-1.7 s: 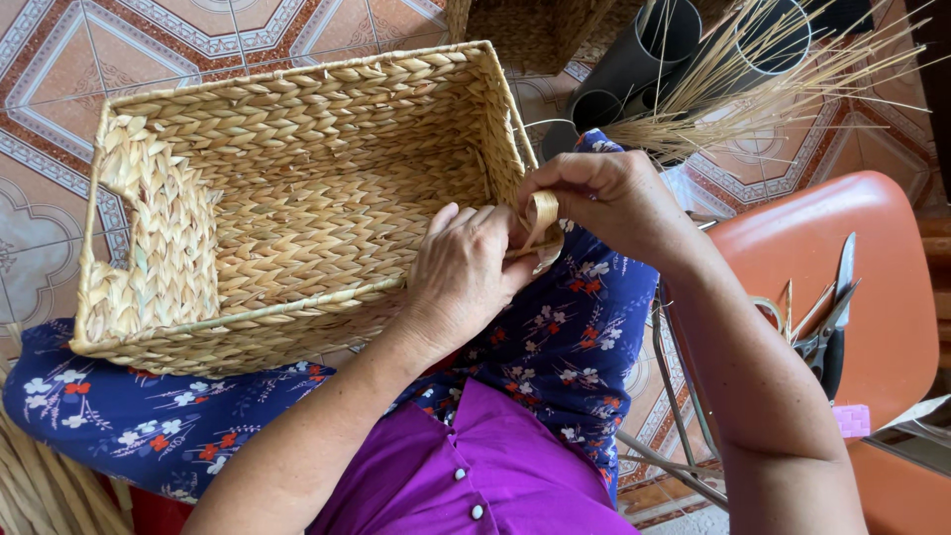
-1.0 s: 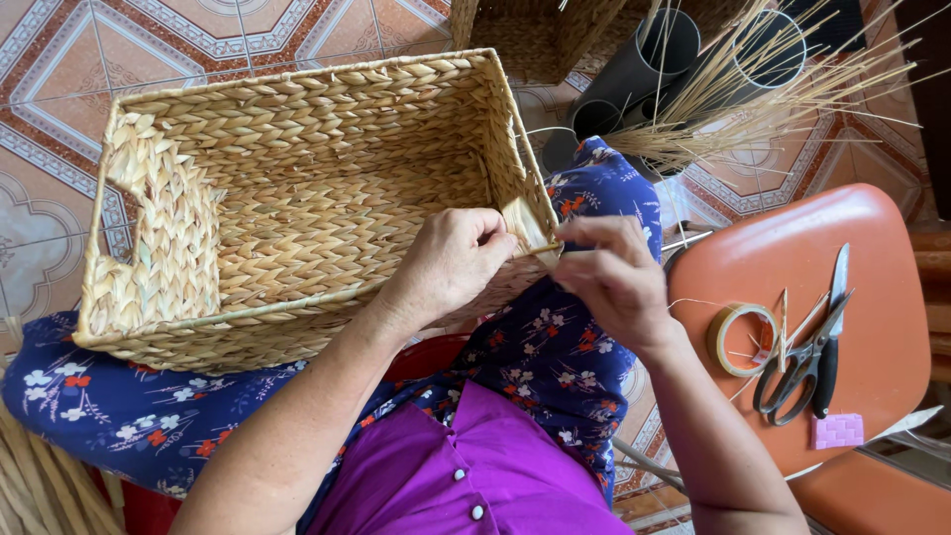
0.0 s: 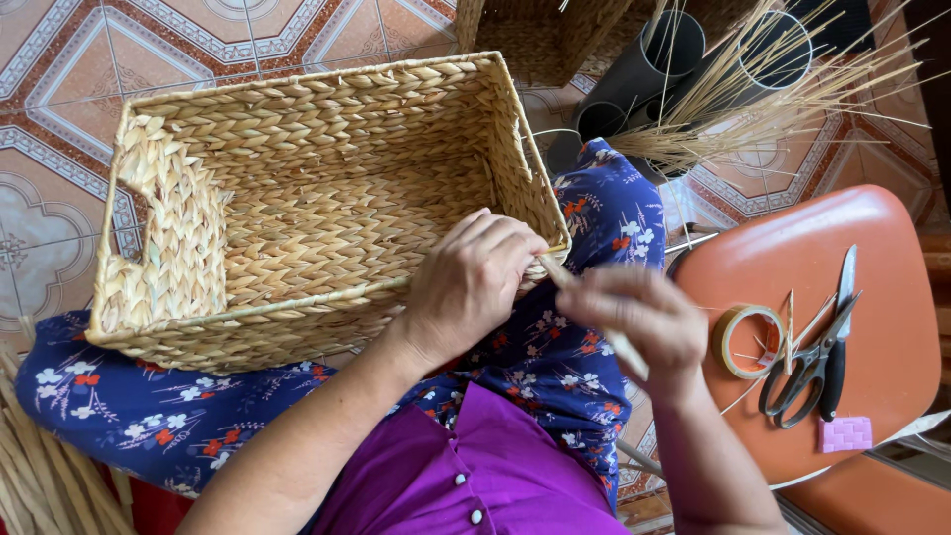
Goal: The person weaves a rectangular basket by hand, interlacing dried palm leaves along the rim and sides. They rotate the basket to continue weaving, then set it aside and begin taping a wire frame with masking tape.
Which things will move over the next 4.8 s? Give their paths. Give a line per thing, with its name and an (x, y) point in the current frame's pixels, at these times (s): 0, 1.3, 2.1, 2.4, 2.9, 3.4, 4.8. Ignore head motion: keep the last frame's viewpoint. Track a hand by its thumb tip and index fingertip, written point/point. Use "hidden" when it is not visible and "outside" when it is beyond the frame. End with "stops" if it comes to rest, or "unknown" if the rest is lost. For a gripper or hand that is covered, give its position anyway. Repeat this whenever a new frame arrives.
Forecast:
dried leaf strip: (572, 285) (537, 211) (541, 225) (549, 252) (564, 234) (559, 225) (549, 236)
left hand: (530, 254)/(534, 247) (544, 261)/(516, 234) (542, 234)/(519, 239) (548, 236)/(522, 241) (540, 255)/(534, 246) (545, 260)/(525, 246) (545, 231)/(521, 238)
right hand: (581, 307)/(574, 289) (541, 189)/(524, 172) (566, 281)/(569, 267) (575, 292)/(576, 267) (601, 188)/(606, 153) (569, 187)/(552, 172) (567, 269)/(569, 262)

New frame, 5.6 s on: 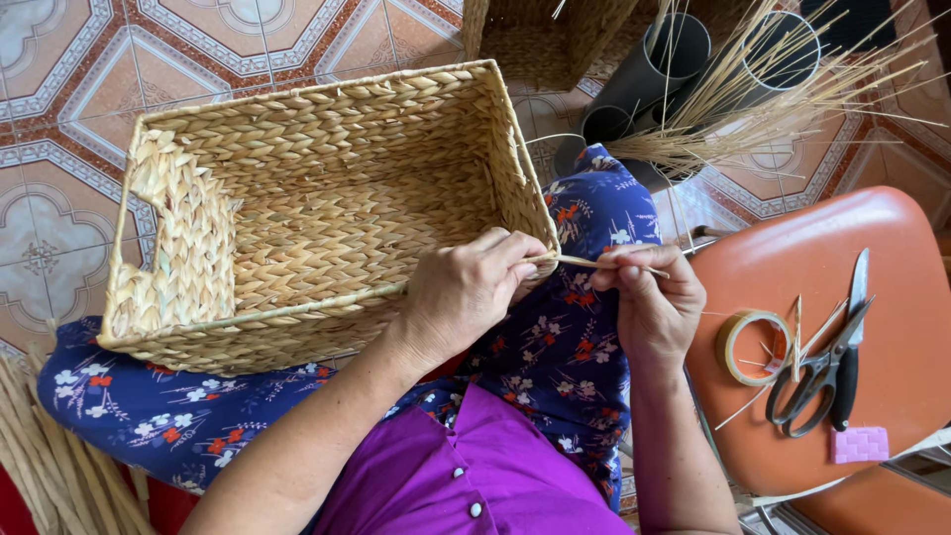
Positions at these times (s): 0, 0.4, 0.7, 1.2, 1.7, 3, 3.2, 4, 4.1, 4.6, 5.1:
rectangular woven basket: (327, 218) (322, 234) (327, 211) (266, 263) (241, 326) (261, 274) (263, 271) (294, 239) (290, 239) (294, 246) (276, 255)
dried leaf strip: (576, 262) (551, 262) (516, 311) (386, 465) (415, 529) (423, 493) (416, 504) (421, 475) (417, 473) (419, 512) (392, 515)
left hand: (532, 266)/(533, 254) (514, 286)/(517, 271) (445, 374)/(438, 366) (346, 484)/(350, 471) (343, 463)/(385, 397) (363, 477)/(380, 426) (380, 466)/(402, 424) (413, 454)/(420, 420) (399, 460)/(417, 432) (402, 434)/(421, 427) (405, 437)/(418, 413)
right hand: (631, 264)/(628, 259) (586, 217)/(575, 215) (570, 244)/(564, 242) (390, 418)/(416, 368) (439, 463)/(470, 434) (463, 459)/(469, 439) (417, 473)/(417, 470) (432, 436)/(413, 442) (438, 432)/(423, 436) (456, 474)/(435, 472) (419, 485)/(391, 481)

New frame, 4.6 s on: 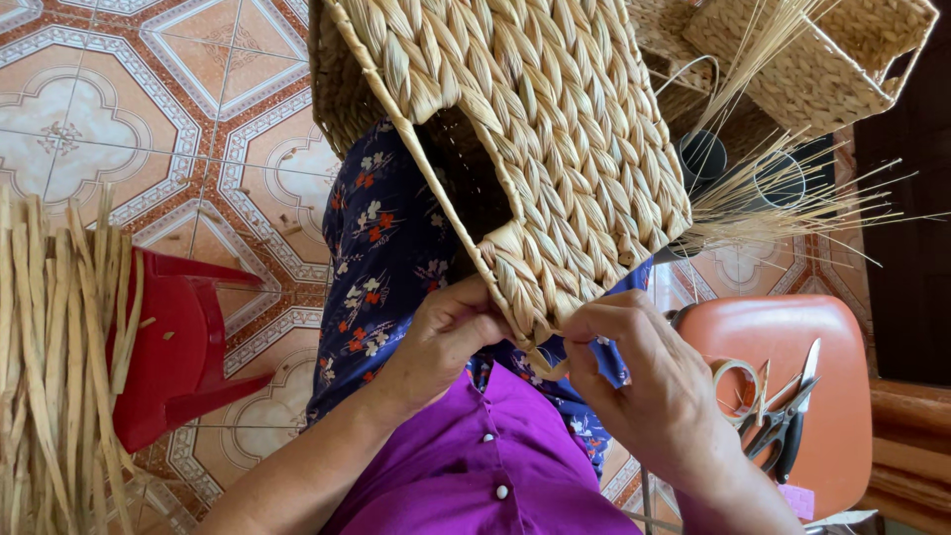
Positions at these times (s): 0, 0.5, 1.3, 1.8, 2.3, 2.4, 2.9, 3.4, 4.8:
rectangular woven basket: (505, 137) (496, 136) (493, 136) (497, 135) (497, 135) (496, 135) (497, 138) (503, 138) (501, 52)
dried leaf strip: (544, 363) (530, 355) (528, 357) (526, 344) (526, 346) (529, 349) (545, 357) (548, 346) hidden
left hand: (504, 326)/(524, 323) (513, 325)/(527, 310) (514, 326)/(531, 299) (516, 324)/(534, 305) (518, 326)/(532, 303) (520, 327)/(533, 302) (522, 327)/(535, 305) (500, 305)/(520, 267) (477, 232)/(473, 213)
right hand: (575, 345)/(581, 322) (549, 342)/(551, 317) (539, 343)/(548, 311) (540, 334)/(553, 311) (543, 335)/(556, 295) (544, 334)/(559, 295) (550, 337)/(561, 305) (576, 313)/(578, 289) (555, 191)/(600, 112)

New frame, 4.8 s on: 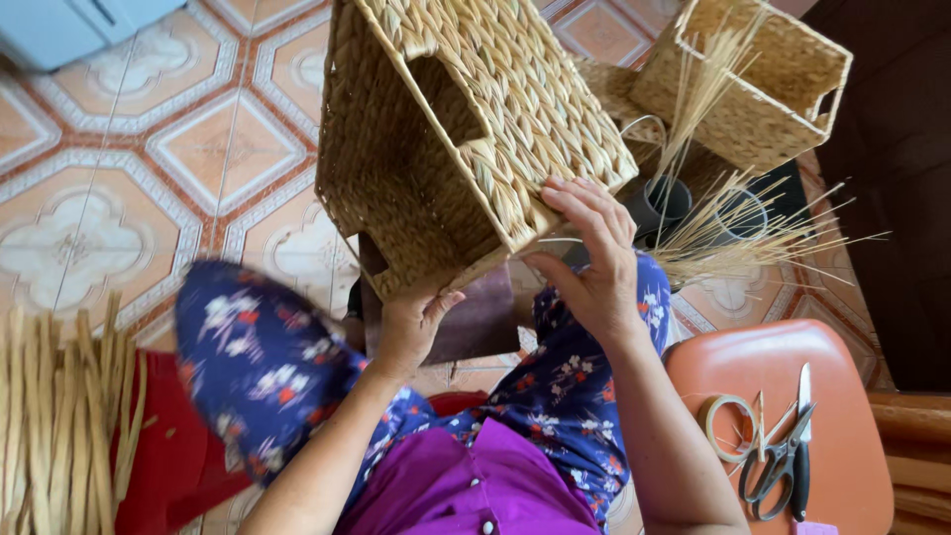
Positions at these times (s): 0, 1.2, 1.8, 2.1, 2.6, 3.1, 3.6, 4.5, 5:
rectangular woven basket: (464, 141) (414, 240) (400, 247) (416, 246) (420, 250) (419, 245) (401, 260) (433, 199) (417, 206)
black-handled scissors: (776, 468) (776, 468) (776, 468) (776, 468) (776, 468) (776, 468) (776, 468) (776, 468) (782, 436)
left hand: (461, 295)/(456, 277) (490, 225)/(479, 220) (509, 278)/(488, 271) (373, 271)/(361, 254) (373, 255)/(326, 257) (415, 250)/(381, 256) (616, 298)/(581, 286) (441, 380)/(433, 359) (455, 350)/(450, 325)
right hand: (523, 258)/(551, 191) (583, 249)/(613, 202) (549, 282)/(549, 265) (534, 284)/(528, 236) (502, 281)/(498, 245) (619, 228)/(591, 221) (564, 310)/(556, 293) (664, 354)/(664, 341) (760, 462)/(790, 459)

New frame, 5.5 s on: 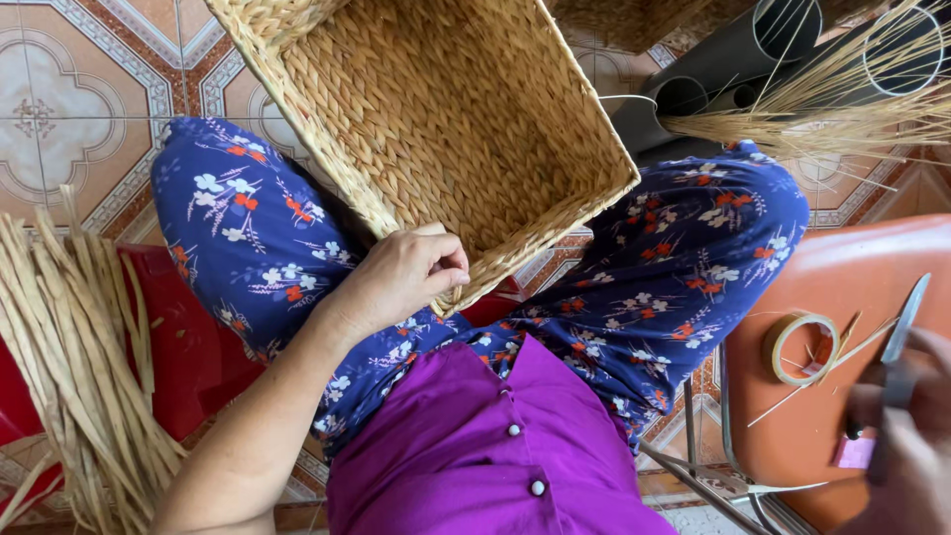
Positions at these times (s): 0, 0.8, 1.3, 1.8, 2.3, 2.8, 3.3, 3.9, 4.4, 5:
rectangular woven basket: (431, 126) (433, 123) (424, 111) (428, 94) (242, 90) (5, 119) (211, 86) (497, 178) (471, 166) (485, 165)
dried leaf strip: hidden (459, 297) (417, 210) hidden hidden hidden hidden hidden hidden hidden
black-handled scissors: (889, 416) (524, 309) (812, 311) (837, 334) (863, 335) stops
left hand: (465, 278)/(451, 272) (471, 277)/(459, 272) (417, 224)/(407, 200) (508, 255)/(503, 257) (70, 191)/(113, 204) outside (19, 226)/(62, 223) (223, 117)/(250, 151) (224, 143)/(263, 141) (407, 207)/(354, 173)
right hand: (841, 401)/(853, 374) (558, 338)/(528, 282) (802, 292)/(820, 261) (808, 330)/(863, 324) (822, 130)/(844, 88) outside outside (690, 132)/(656, 97) (667, 205)/(656, 177) (489, 185)/(485, 132)

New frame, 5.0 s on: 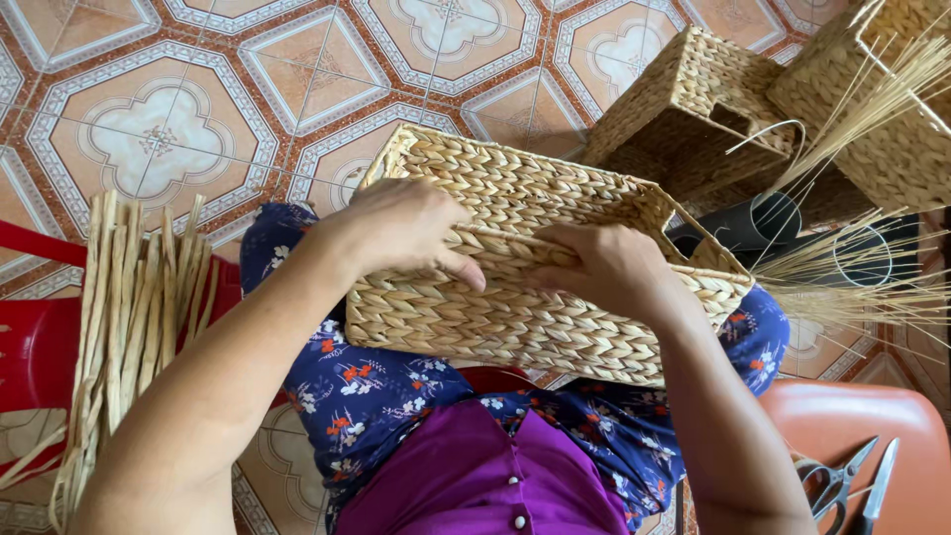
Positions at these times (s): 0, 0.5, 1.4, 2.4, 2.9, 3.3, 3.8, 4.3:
rectangular woven basket: (538, 260) (526, 256) (535, 250) (512, 252) (510, 249) (516, 253) (507, 249) (531, 268)
left hand: (472, 280)/(433, 243) (431, 291)/(416, 251) (494, 234)/(457, 239) (598, 299)/(569, 271) (647, 303)/(625, 282) (641, 270)/(580, 282) (591, 213)/(540, 224) (388, 190)/(404, 195)
right hand: (541, 277)/(545, 236) (514, 297)/(518, 249) (428, 364)/(411, 292) (654, 307)/(701, 257) (687, 286)/(690, 272) (709, 306)/(745, 270) (652, 356)/(687, 321) (770, 308)/(727, 261)

